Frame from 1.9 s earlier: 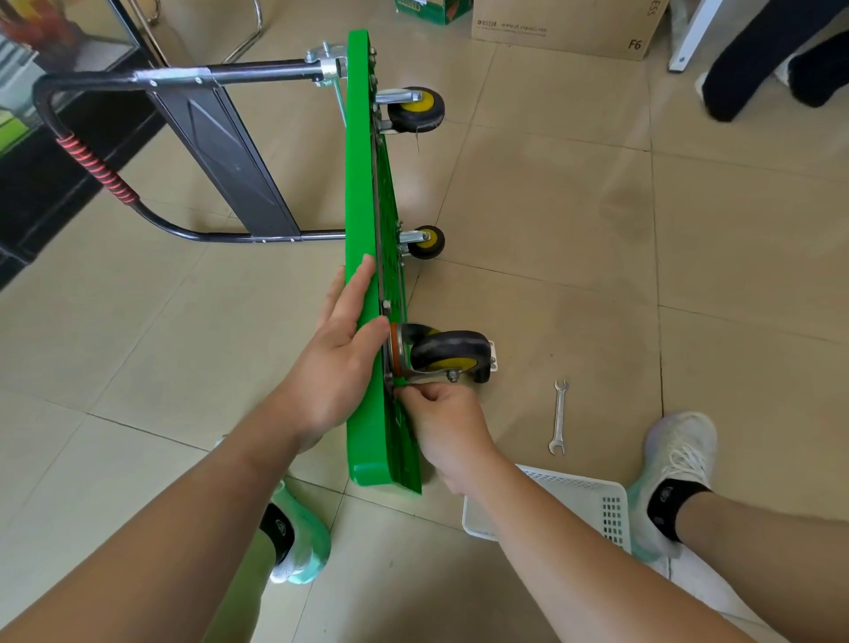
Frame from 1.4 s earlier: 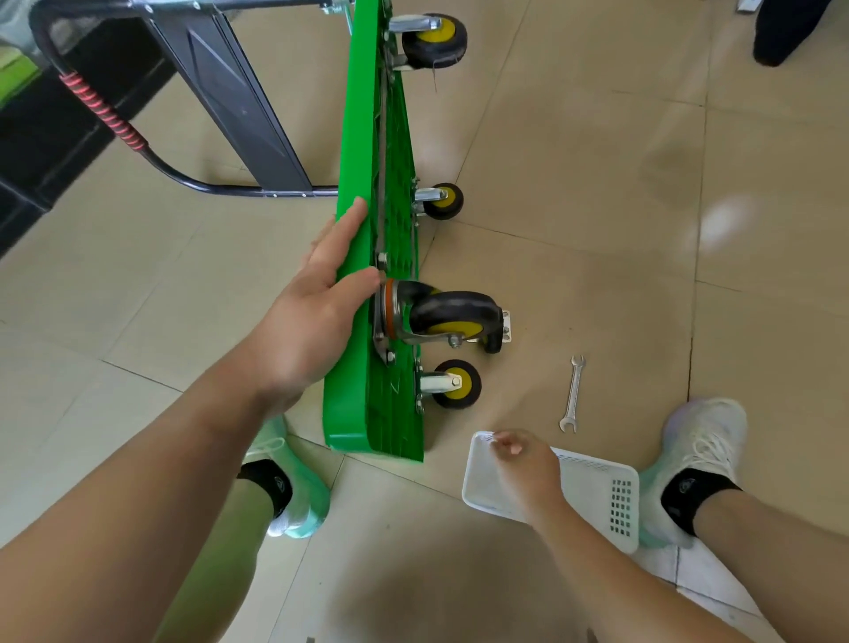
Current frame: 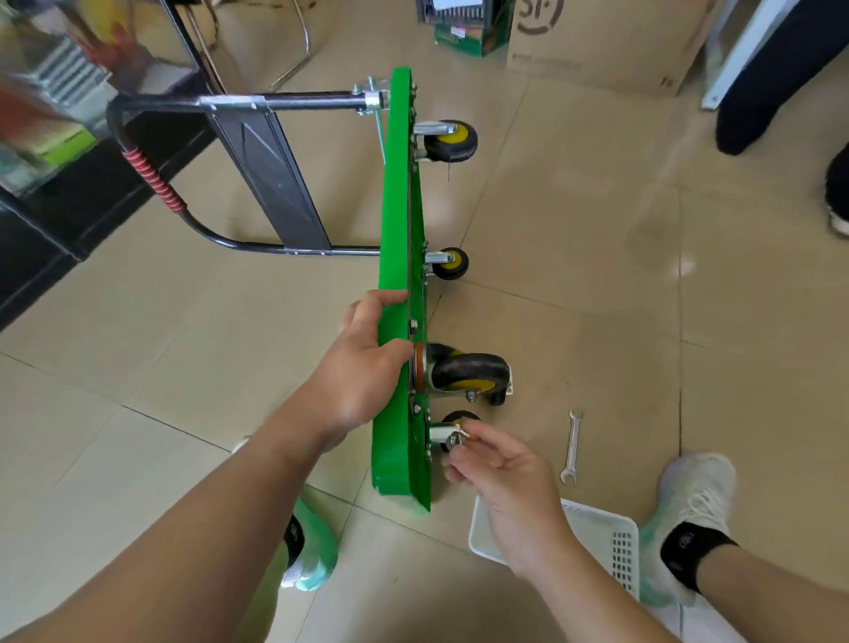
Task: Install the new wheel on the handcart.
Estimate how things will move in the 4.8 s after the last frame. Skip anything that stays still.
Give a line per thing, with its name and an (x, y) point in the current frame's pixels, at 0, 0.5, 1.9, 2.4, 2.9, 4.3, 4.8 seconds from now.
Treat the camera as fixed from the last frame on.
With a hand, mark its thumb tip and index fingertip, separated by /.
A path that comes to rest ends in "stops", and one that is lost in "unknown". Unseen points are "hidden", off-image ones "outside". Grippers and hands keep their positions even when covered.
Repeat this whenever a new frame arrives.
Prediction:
small silver nut: (454, 439) (423, 398) (416, 382) stops
right hand: (451, 458)/(458, 428) (418, 413)/(421, 387) (421, 366)/(430, 415) (418, 388)/(411, 399) (429, 376)/(422, 407) (413, 391)/(405, 400) (417, 394)/(408, 385)

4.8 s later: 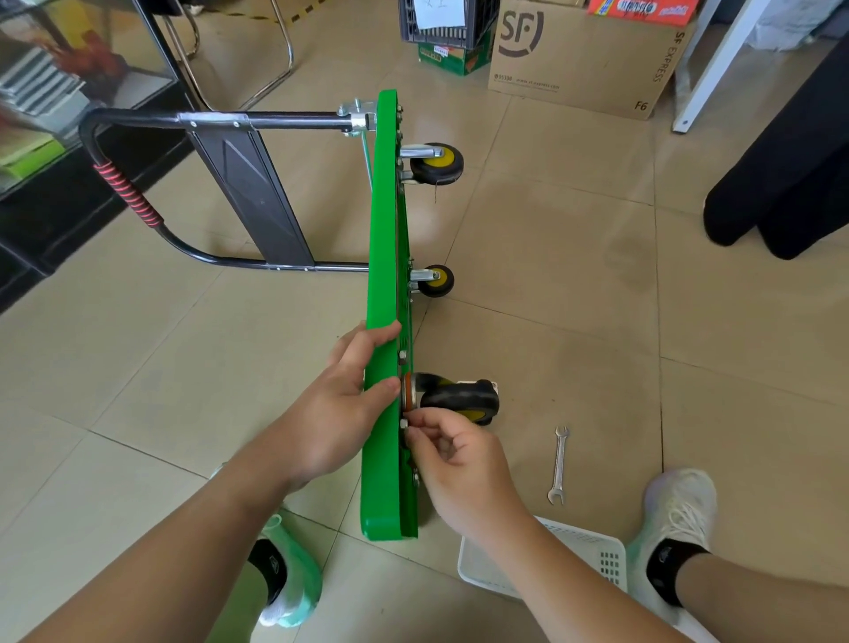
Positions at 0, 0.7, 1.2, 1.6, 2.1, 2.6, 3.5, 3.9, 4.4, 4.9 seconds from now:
green platform handcart: (389, 300) (391, 301) (391, 298) (390, 298) (401, 305) (418, 334) (419, 315) (399, 294) (389, 284) (385, 252)
small silver nut: hidden hidden hidden hidden hidden (526, 563) (497, 519) (482, 429) (437, 337) (421, 342)
left hand: (395, 379)/(406, 323) (396, 380)/(405, 320) (391, 381)/(406, 318) (382, 381)/(402, 322) (398, 376)/(405, 321) (393, 381)/(411, 327) (398, 380)/(412, 321) (391, 368)/(394, 304) (405, 366)/(369, 291) (401, 347)/(388, 282)
right hand: (408, 429)/(398, 420) (410, 433)/(401, 416) (403, 425)/(394, 426) (398, 423)/(386, 429) (443, 472)/(446, 461) (529, 559)/(519, 552) (493, 526)/(489, 523) (475, 440)/(483, 422) (433, 352)/(436, 331) (423, 362)/(420, 339)

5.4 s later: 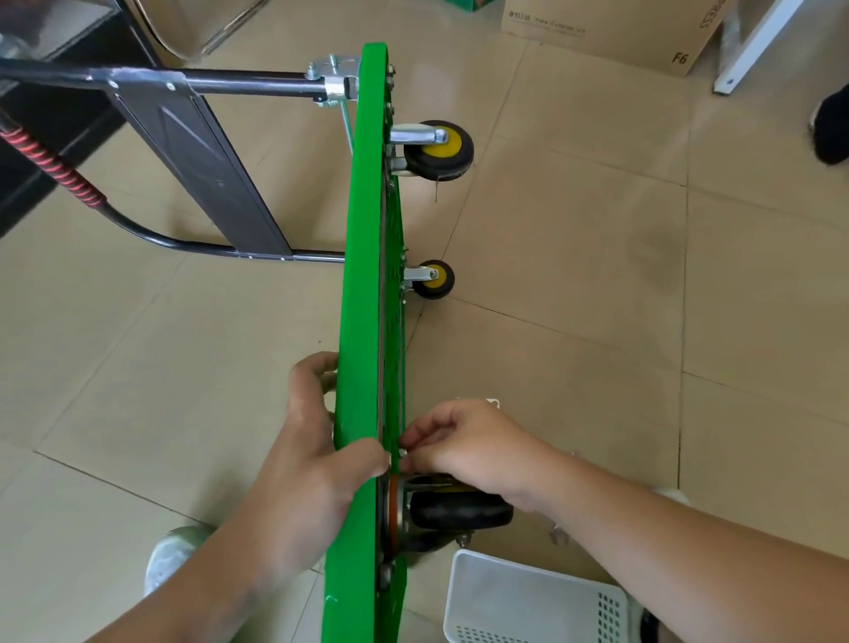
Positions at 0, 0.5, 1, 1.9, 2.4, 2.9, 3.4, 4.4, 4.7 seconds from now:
small silver nut: (403, 453) (391, 459) stops
left hand: (379, 459)/(362, 366) (376, 454)/(355, 360) (379, 452)/(357, 359) (376, 454)/(355, 360) (376, 461)/(356, 358) (377, 465)/(357, 357) (377, 469)/(344, 342) (372, 462)/(359, 348) (373, 464)/(362, 348)
right hand: (395, 470)/(397, 447) (378, 468)/(387, 458) (386, 444)/(398, 474) (383, 444)/(403, 482) (383, 454)/(390, 465) (385, 456)/(386, 462) (383, 448)/(400, 476) (388, 454)/(390, 466) (379, 450)/(390, 468)

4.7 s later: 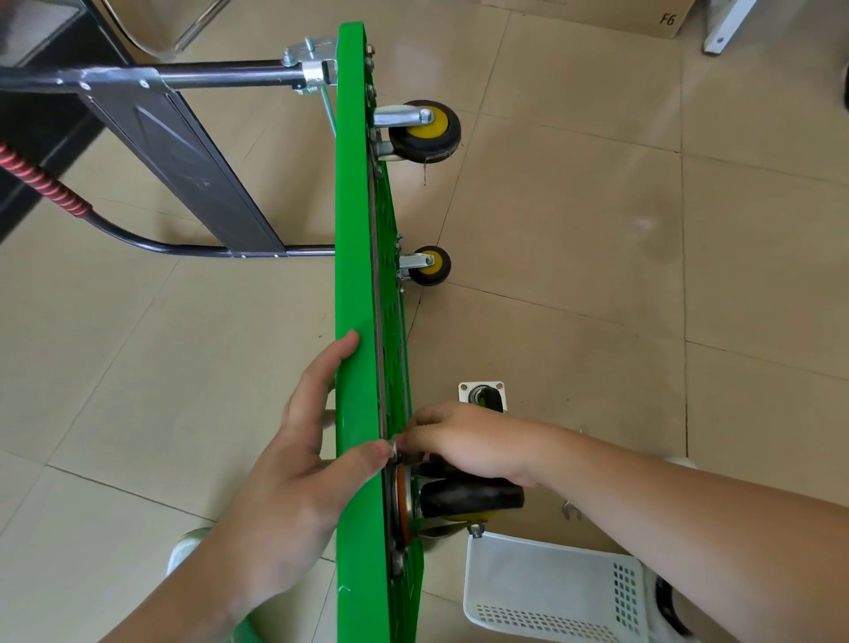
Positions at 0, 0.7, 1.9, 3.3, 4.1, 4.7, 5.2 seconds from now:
right hand: (386, 440)/(399, 457) (398, 454)/(394, 452) (390, 455)/(394, 443) (390, 453)/(398, 451) (402, 436)/(403, 438) (388, 458)/(394, 454) (388, 451)/(391, 456)

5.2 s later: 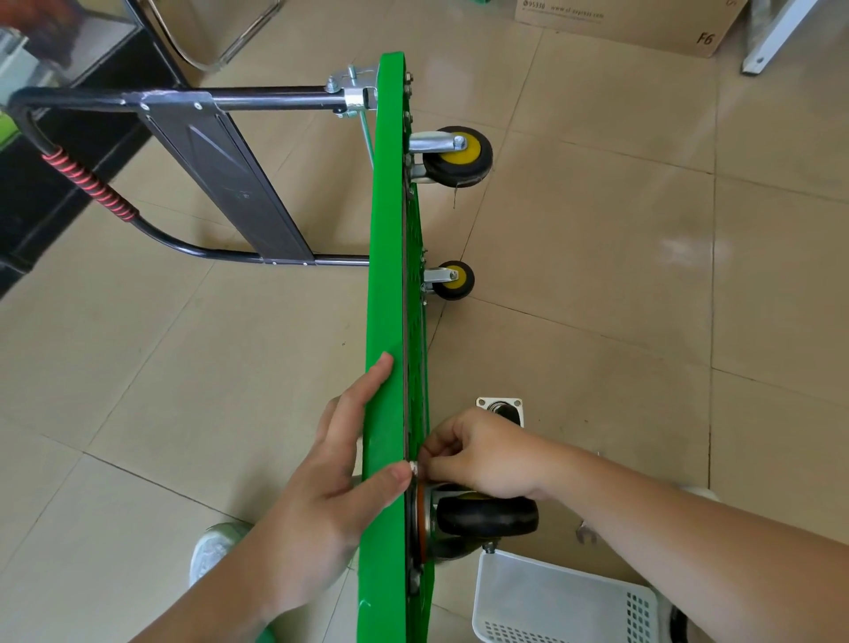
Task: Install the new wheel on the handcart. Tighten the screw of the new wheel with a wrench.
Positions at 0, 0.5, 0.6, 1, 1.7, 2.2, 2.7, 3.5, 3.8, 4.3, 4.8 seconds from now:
green platform handcart: (393, 329) (399, 384) (399, 395) (408, 439) (467, 456) (455, 440) (445, 427) (404, 444) (400, 427) (395, 441) (395, 442)
silver open-end wrench: (586, 530) (586, 530) (586, 530) (586, 530) (586, 530) (588, 498) (591, 458) (530, 639) (501, 635) outside (506, 570)
left hand: (414, 474)/(392, 364) (408, 506)/(387, 401) (406, 523)/(386, 420) (405, 550)/(393, 472) (435, 591)/(416, 486) unknown
right hand: (411, 468)/(412, 472) (441, 458)/(432, 460) (463, 458)/(453, 451) (578, 513)/(567, 511) (585, 509)/(585, 505) unknown

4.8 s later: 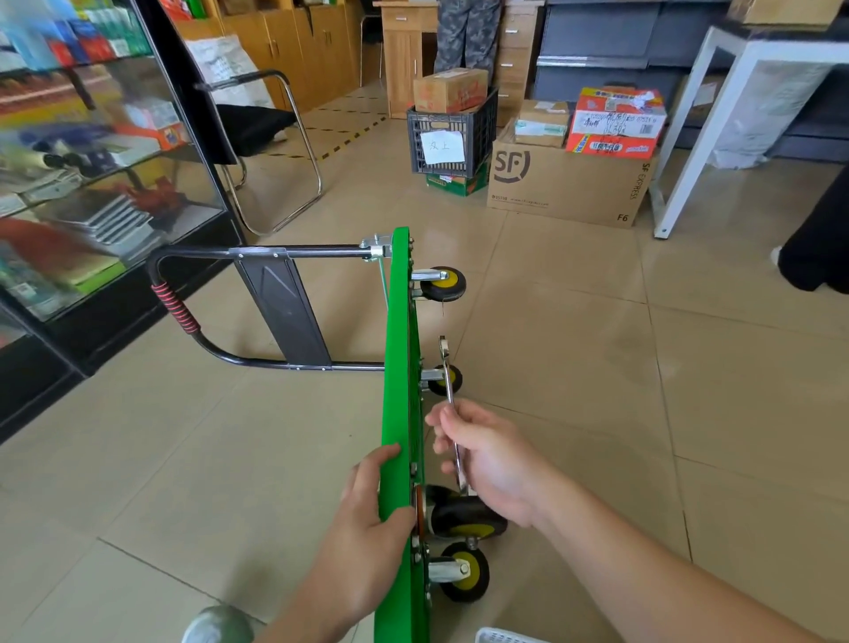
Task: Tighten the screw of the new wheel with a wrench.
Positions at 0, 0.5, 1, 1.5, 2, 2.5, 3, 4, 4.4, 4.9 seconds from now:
green platform handcart: (402, 422) (397, 411) (397, 403) (401, 409) stops
silver open-end wrench: (452, 414) (425, 374) (424, 377) (424, 386) (408, 384) (396, 383) (388, 405) (408, 386) (410, 383) (408, 408)
right hand: (437, 415)/(425, 425) (438, 400)/(418, 395) (424, 401)/(411, 387) (427, 422)/(420, 394) (413, 418)/(410, 396) (405, 437)/(399, 417) (404, 457)/(399, 437) (414, 386)/(414, 377) (424, 407)/(422, 387) (415, 436)/(416, 413)

